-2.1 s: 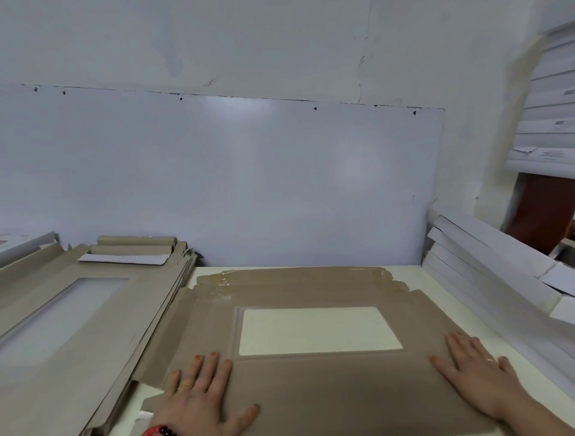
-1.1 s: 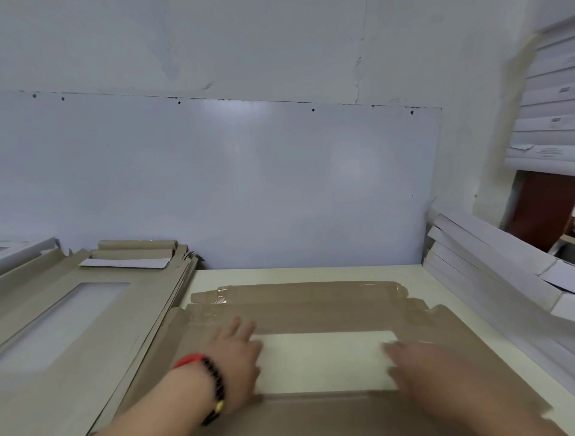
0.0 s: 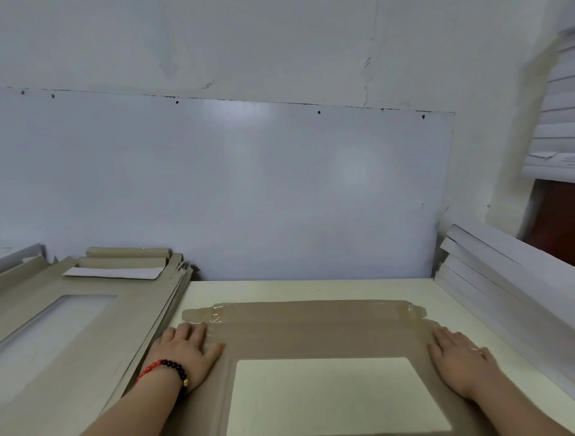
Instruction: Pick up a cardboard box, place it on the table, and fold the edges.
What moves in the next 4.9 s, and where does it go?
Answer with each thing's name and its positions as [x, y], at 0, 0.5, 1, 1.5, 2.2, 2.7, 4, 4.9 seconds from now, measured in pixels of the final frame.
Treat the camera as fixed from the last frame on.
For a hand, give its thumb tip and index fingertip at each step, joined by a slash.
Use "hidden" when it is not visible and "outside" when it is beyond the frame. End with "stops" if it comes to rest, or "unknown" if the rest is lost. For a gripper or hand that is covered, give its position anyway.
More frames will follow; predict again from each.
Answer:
brown cardboard box blank with window: [329, 393] [330, 391] [331, 374] [323, 359] [325, 368] [325, 368] [331, 377] [332, 383]

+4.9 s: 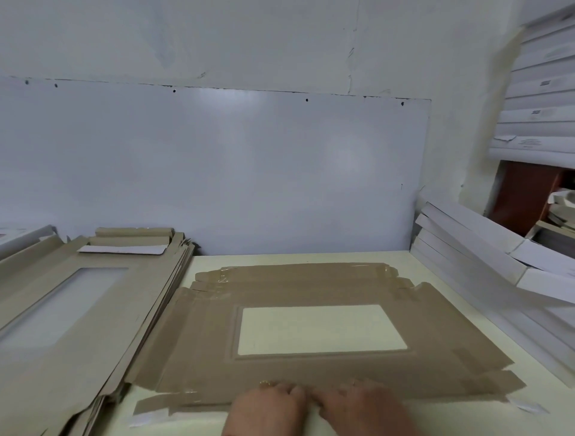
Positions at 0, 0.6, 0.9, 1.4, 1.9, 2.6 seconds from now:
left hand: [301, 398]/[301, 380] [295, 362]/[287, 329] [252, 362]/[244, 327] [267, 418]/[250, 418] [293, 368]/[287, 362] [254, 360]/[247, 325]
right hand: outside/[323, 422] [307, 388]/[307, 372] [381, 358]/[379, 323] [389, 420]/[388, 405] [351, 395]/[353, 389] [371, 348]/[367, 316]

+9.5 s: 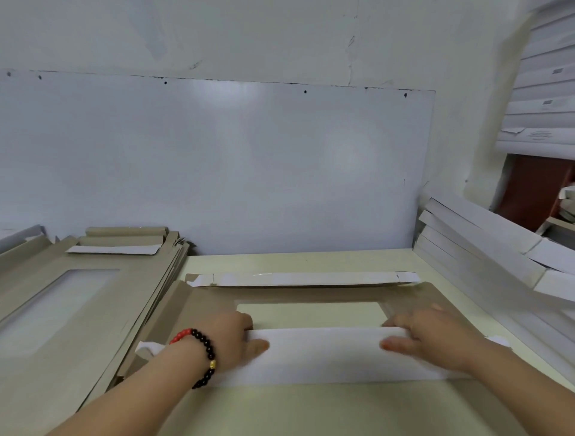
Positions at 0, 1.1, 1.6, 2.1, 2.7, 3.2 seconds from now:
left hand: [266, 341]/[248, 340] [215, 389]/[208, 387] [303, 359]/[275, 350] [234, 358]/[222, 326] [244, 431]/[244, 421] [301, 383]/[309, 374]
right hand: [379, 336]/[380, 328] [427, 401]/[422, 400] [319, 358]/[326, 336] [392, 356]/[389, 325] [397, 427]/[398, 403] [334, 410]/[341, 399]

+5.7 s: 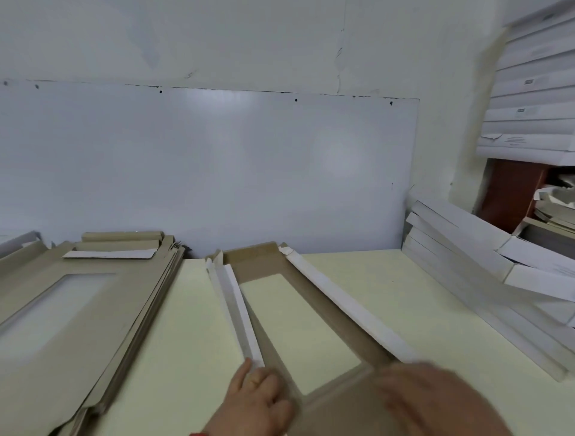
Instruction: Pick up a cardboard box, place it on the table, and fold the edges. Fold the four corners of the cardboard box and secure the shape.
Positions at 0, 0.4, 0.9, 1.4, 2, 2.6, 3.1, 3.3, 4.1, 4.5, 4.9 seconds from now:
brown cardboard box blank with window: [295, 324] [289, 305] stops
left hand: outside/[274, 427] [235, 366]/[251, 356] outside outside/[257, 384] [265, 399]/[235, 397] [296, 369]/[294, 321] [252, 369]/[256, 323] [243, 368]/[248, 323] [280, 363]/[280, 358] [291, 390]/[296, 341] [296, 374]/[287, 338]
right hand: [461, 357]/[455, 359] [386, 375]/[371, 354] [413, 422]/[384, 411] [422, 402]/[371, 373] [379, 373]/[400, 375] [295, 348]/[283, 313] [332, 347]/[328, 319] [348, 342]/[346, 314] [355, 347]/[350, 331] [329, 366]/[318, 340] [311, 375]/[308, 339]

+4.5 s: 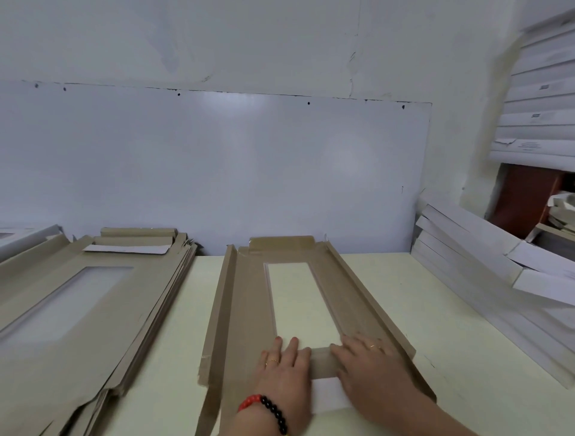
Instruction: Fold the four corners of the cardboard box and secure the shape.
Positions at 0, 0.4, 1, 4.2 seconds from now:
brown cardboard box blank with window: [297, 300] [298, 300] [301, 299] [338, 332]
left hand: [298, 384]/[304, 337] [304, 369]/[295, 334] [288, 363]/[281, 329] [226, 344]/[238, 341]
right hand: [336, 362]/[326, 337] [318, 370]/[316, 336] [366, 357]/[358, 331] [402, 351]/[406, 372]

